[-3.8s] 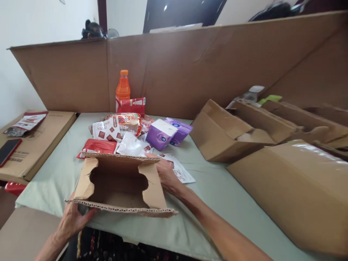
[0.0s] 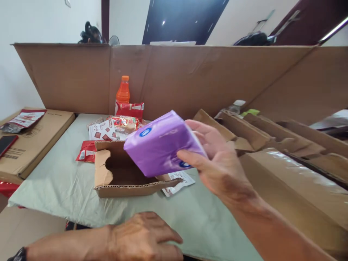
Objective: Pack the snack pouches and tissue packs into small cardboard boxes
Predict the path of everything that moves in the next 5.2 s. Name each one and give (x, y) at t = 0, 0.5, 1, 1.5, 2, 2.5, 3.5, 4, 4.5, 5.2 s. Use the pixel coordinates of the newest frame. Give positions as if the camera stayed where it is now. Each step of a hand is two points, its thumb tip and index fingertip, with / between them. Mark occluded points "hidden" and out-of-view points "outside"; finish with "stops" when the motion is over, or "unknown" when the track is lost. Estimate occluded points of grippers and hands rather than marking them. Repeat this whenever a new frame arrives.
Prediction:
small taped cardboard box: (126, 173) (134, 179) (130, 181) (128, 179) (130, 173) (133, 172) (141, 171) (136, 179) (138, 179) (139, 176)
purple tissue pack: (163, 145) (149, 166) (121, 173) (114, 175) (119, 173) stops
purple tissue pack: (172, 135) (172, 135) (172, 135) (172, 135) (172, 135) (172, 135) (206, 111) (158, 162) (155, 168) (150, 176)
left hand: outside/(172, 257) (134, 198)/(122, 190) (108, 194)/(110, 193) (103, 190)/(108, 190) (98, 187)/(103, 188) (95, 182)/(106, 180) (97, 182)/(107, 182) (96, 185)/(105, 185) (98, 185)/(106, 186) (100, 185)/(109, 184)
right hand: (177, 150)/(183, 124) (153, 172)/(144, 146) (132, 177)/(117, 159) (125, 180)/(114, 166) (152, 171)/(152, 168) (171, 149)/(165, 153) (209, 119)/(215, 105) (162, 167)/(151, 151) unknown

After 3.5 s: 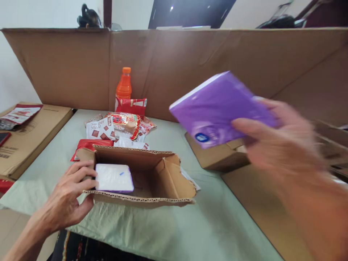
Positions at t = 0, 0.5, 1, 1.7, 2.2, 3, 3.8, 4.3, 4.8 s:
small taped cardboard box: (139, 178) (130, 192) (131, 192) (133, 185) (142, 179) (136, 182) (138, 184) (139, 186) (138, 190)
purple tissue pack: (220, 110) (159, 174) (155, 181) (149, 189) (152, 188) (152, 188) hidden hidden hidden
left hand: (88, 190)/(100, 191) (87, 193)/(97, 194) (89, 194)/(98, 195) (92, 193)/(102, 192) (105, 198)/(104, 170) (108, 201)/(112, 201) (108, 179)/(116, 168) (114, 202)/(119, 170) (115, 216)/(121, 181)
right hand: (224, 120)/(231, 102) (164, 180)/(151, 159) unknown

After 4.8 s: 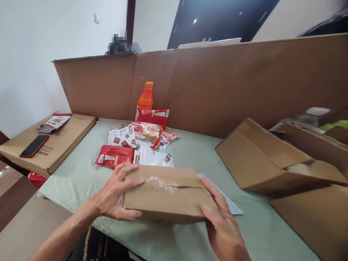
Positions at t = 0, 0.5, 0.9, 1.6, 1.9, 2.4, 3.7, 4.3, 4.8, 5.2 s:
small taped cardboard box: (163, 194) (119, 165) (53, 120) (85, 108) stops
open cardboard box: (269, 159) (269, 159) (269, 159) (269, 159) (269, 159) (269, 159) (269, 159) (256, 150) (250, 162) (180, 203)
left hand: (139, 216)/(147, 182) (97, 194)/(96, 168) (59, 130)/(49, 122) (85, 123)/(74, 111) (90, 161)/(90, 153) (99, 176)/(100, 167) (117, 164)/(115, 164) (116, 161)/(114, 162) (117, 161)/(115, 163) (121, 171)/(121, 168)
right hand: (199, 204)/(200, 180) (159, 150)/(161, 125) (108, 171)/(103, 162) (113, 183)/(107, 181) (111, 184)/(104, 182) (107, 181)/(102, 179) (189, 191)/(185, 177) (278, 140)/(296, 128) (346, 183)/(335, 181) outside/(257, 254)

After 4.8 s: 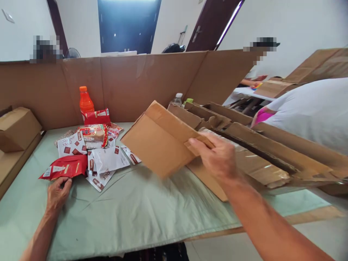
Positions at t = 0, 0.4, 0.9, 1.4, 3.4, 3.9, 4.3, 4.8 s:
open cardboard box: (163, 139) (134, 190) (140, 208) (141, 207) hidden (131, 236) stops
red and clear rice cracker bag: (94, 135) (94, 135) (94, 135) (94, 135) hidden (130, 129) (98, 191) (92, 183)
left hand: (70, 180)/(70, 182) (71, 191)/(74, 186) (117, 248)/(124, 216) outside/(114, 218) unknown
right hand: (186, 140)/(185, 140) (168, 207)/(159, 209) (184, 232)/(151, 225) (155, 211)/(162, 215) unknown

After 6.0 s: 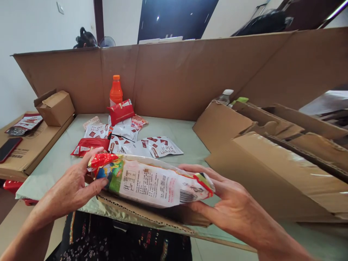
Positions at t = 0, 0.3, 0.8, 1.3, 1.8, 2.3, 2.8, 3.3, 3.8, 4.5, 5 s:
open cardboard box: (150, 210) (150, 210) (150, 195) (149, 193) (146, 193) (146, 192) (140, 190) (140, 188) (141, 187) (143, 191) (142, 188)
red and clear rice cracker bag: (151, 181) (131, 185) stops
left hand: (106, 177)/(107, 153) (106, 173)/(106, 149) (116, 188)/(119, 177) (112, 189)/(118, 175) (104, 191)/(107, 178) (104, 192)/(109, 178) (104, 194)/(112, 173) (102, 191)/(107, 170) (103, 192)/(109, 174) (103, 195)/(112, 183) (104, 187)/(103, 161)
right hand: (181, 191)/(172, 181) (180, 193)/(173, 175) (173, 201)/(161, 186) (187, 200)/(176, 189) (184, 206)/(175, 201) (168, 197)/(156, 181) (151, 195)/(142, 180) (156, 185)/(150, 179) (145, 182)/(137, 167) (145, 185)/(137, 168) (145, 186)/(139, 174)

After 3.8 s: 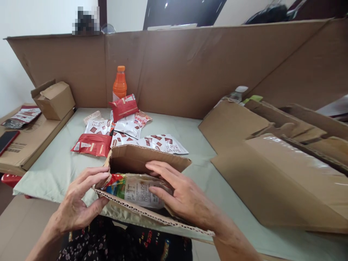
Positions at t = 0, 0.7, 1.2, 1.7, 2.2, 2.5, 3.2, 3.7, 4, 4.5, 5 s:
open cardboard box: (148, 190) (149, 194) (148, 190) (147, 189) (145, 190) (148, 192) (150, 193) (152, 191) (152, 189) (155, 188) (157, 186)
left hand: (106, 194)/(113, 175) (106, 197)/(116, 185) (107, 189)/(106, 160) (109, 190)/(107, 161) (109, 190)/(114, 171) (110, 191)/(116, 175) (112, 189)/(119, 174) (115, 188)/(121, 172) (115, 186)/(122, 171) (116, 184)/(122, 173) (117, 181)/(121, 173)
right hand: (152, 184)/(143, 167) (151, 186)/(142, 168) (152, 188)/(144, 174) (165, 175)/(155, 167) (151, 161)/(145, 155) (153, 157)/(146, 154) (159, 157)/(152, 155) (159, 156)/(154, 155) (175, 165)/(162, 162) (179, 183)/(170, 183) (187, 200)/(173, 191)

